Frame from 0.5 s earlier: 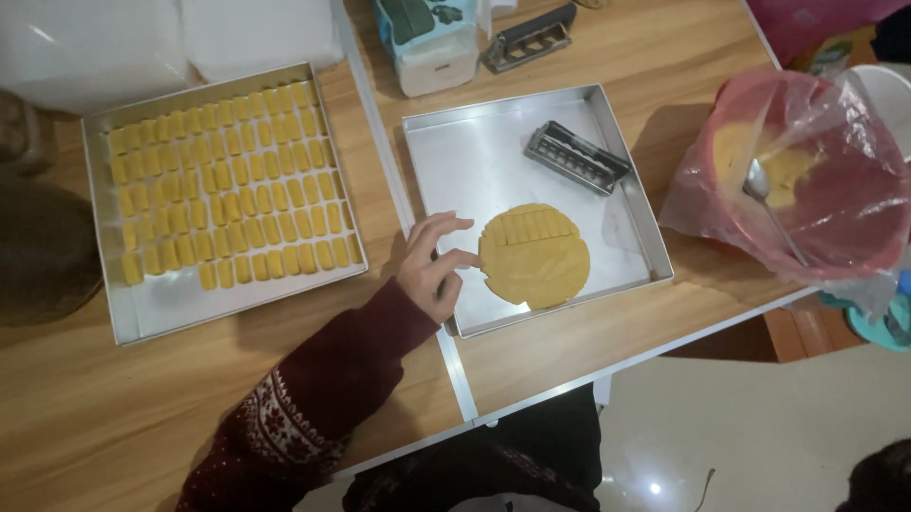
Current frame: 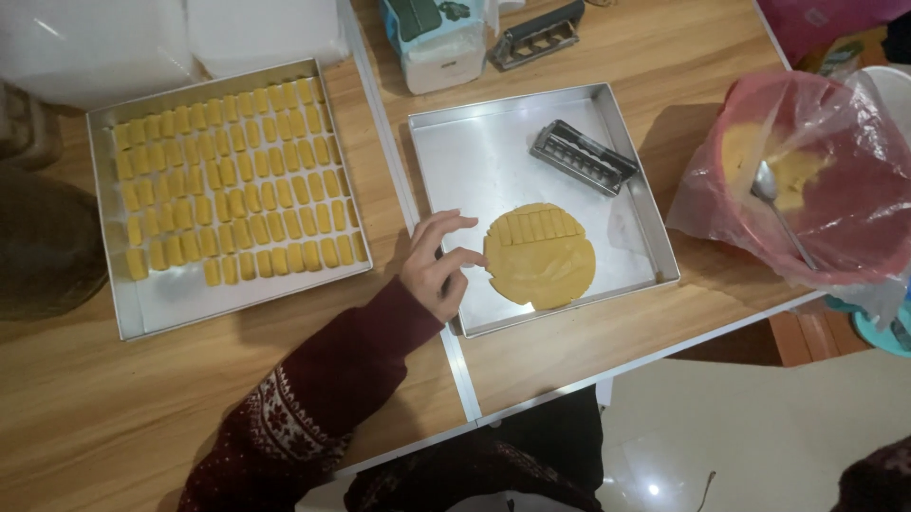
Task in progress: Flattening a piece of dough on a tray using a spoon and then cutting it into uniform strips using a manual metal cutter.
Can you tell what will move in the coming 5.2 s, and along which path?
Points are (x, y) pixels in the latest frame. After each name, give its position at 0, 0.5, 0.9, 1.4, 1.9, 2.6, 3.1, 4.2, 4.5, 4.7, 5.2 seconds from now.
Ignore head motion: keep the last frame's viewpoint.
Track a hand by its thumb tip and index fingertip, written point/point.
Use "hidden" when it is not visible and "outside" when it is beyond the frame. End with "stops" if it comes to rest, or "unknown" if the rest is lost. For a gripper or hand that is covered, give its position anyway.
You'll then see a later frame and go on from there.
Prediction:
metal spoon: (781, 215) (782, 216) (790, 208) hidden hidden (619, 151) (617, 150) (601, 157) (596, 157) (597, 156) (592, 162)

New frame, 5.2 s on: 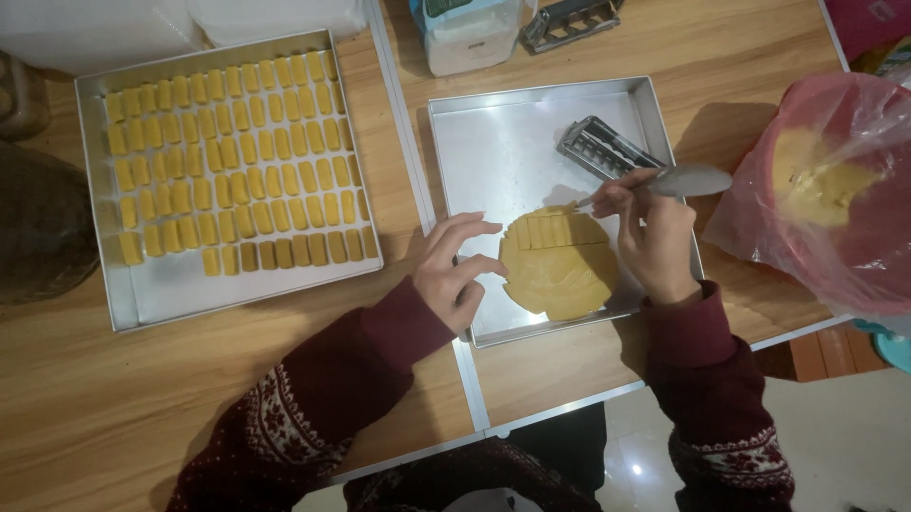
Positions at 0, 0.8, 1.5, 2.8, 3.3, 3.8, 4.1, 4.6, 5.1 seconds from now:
metal spoon: (651, 188) (643, 191) (635, 196) (622, 204) (620, 209) (610, 214) (594, 229) stops
long curled strip of dough: (555, 209) (559, 208) (553, 204) (546, 202) (545, 202) (543, 201) stops
right hand: (618, 182)/(612, 186) (612, 184)/(608, 187) (598, 191)/(593, 192) (595, 197)/(587, 197) (586, 203)/(587, 197) (581, 212)/(576, 205) (571, 223)/(569, 217) (569, 219)/(563, 214) (576, 223)/(572, 217)

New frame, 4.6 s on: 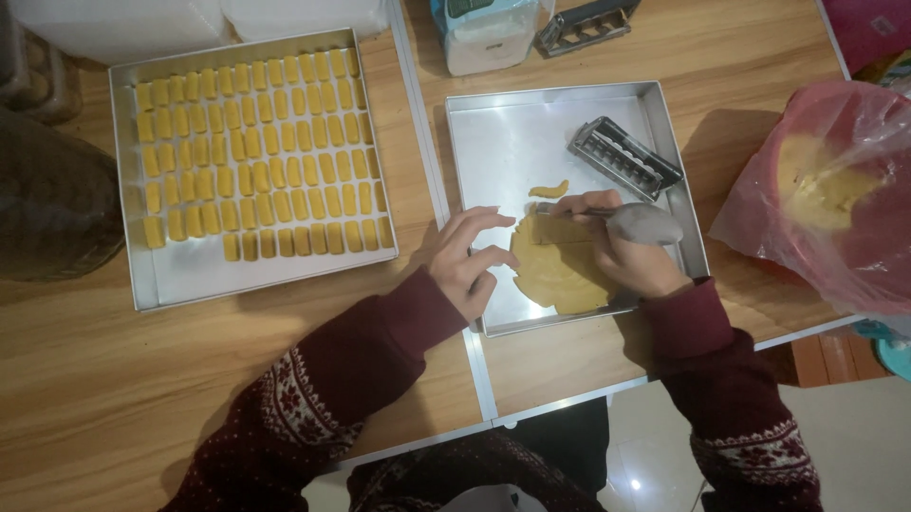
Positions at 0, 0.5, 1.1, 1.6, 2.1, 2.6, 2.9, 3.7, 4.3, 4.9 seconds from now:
metal spoon: (609, 216) (607, 218) (602, 213) (604, 207) (637, 182) (721, 173) (720, 217) (666, 227) (657, 227) (665, 221)
right hand: (578, 213)/(573, 208) (585, 217)/(581, 210) (579, 217)/(577, 210) (582, 209)/(580, 202) (613, 184)/(611, 180) (696, 164)/(687, 165) (692, 198)/(680, 198) (646, 218)/(635, 225) (637, 218)/(630, 226) (642, 211)/(635, 219)

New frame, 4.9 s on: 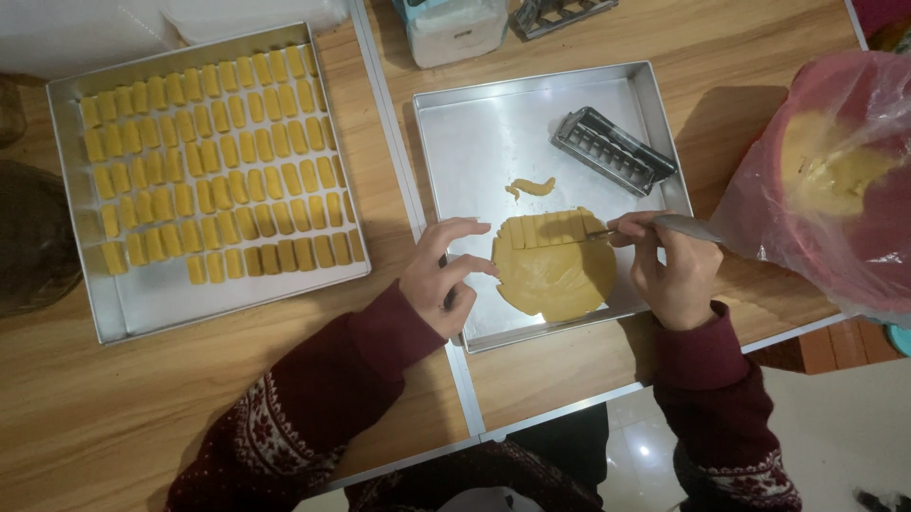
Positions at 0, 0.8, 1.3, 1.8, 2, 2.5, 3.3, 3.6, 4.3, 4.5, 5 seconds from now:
metal spoon: (655, 225) (665, 218) (664, 218) (671, 219) (671, 220) (666, 217) (657, 222) (657, 218) (604, 273) (669, 256) (728, 251)
small dough scrap: (594, 223) (591, 218) (590, 218) (591, 216) (591, 215) (591, 213) (557, 166) stops
left hand: (453, 283)/(486, 282) (454, 284)/(486, 284) (453, 284)/(487, 284) (455, 282)/(488, 282) (454, 282)/(487, 281) (455, 282)/(488, 283) (455, 283)/(484, 285) (461, 280)/(488, 279) (498, 286)/(500, 275) (497, 282)/(496, 278) (534, 191)/(529, 191)
right hand: (630, 214)/(622, 223) (650, 209)/(636, 225) (648, 208)/(635, 226) (649, 210)/(635, 225) (650, 209)/(636, 226) (644, 205)/(632, 219) (628, 209)/(618, 197) (645, 210)/(626, 201) (585, 271)/(555, 271) (660, 251)/(619, 255) (678, 240)/(675, 233)

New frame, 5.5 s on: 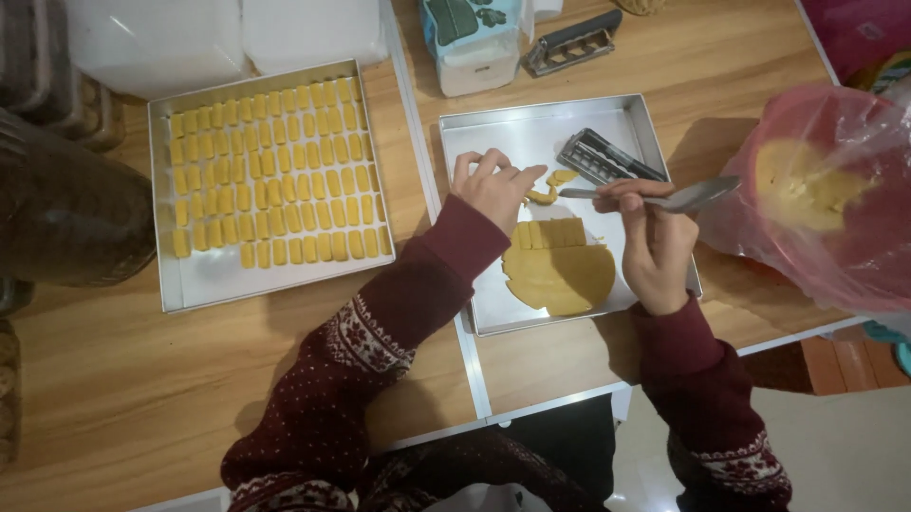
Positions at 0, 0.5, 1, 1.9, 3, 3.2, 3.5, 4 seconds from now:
metal spoon: (651, 199) (662, 191) (662, 193) (658, 198) (644, 203) (638, 213) stops
left hand: (518, 191)/(537, 177) (496, 208)/(519, 188) (463, 225)/(517, 205) (498, 214)/(520, 208) stops
right hand: (635, 192)/(611, 195) (637, 199)/(627, 201) (634, 195)/(632, 196) (631, 197)/(626, 200) (621, 207)/(617, 212) (618, 215)/(613, 222) stops

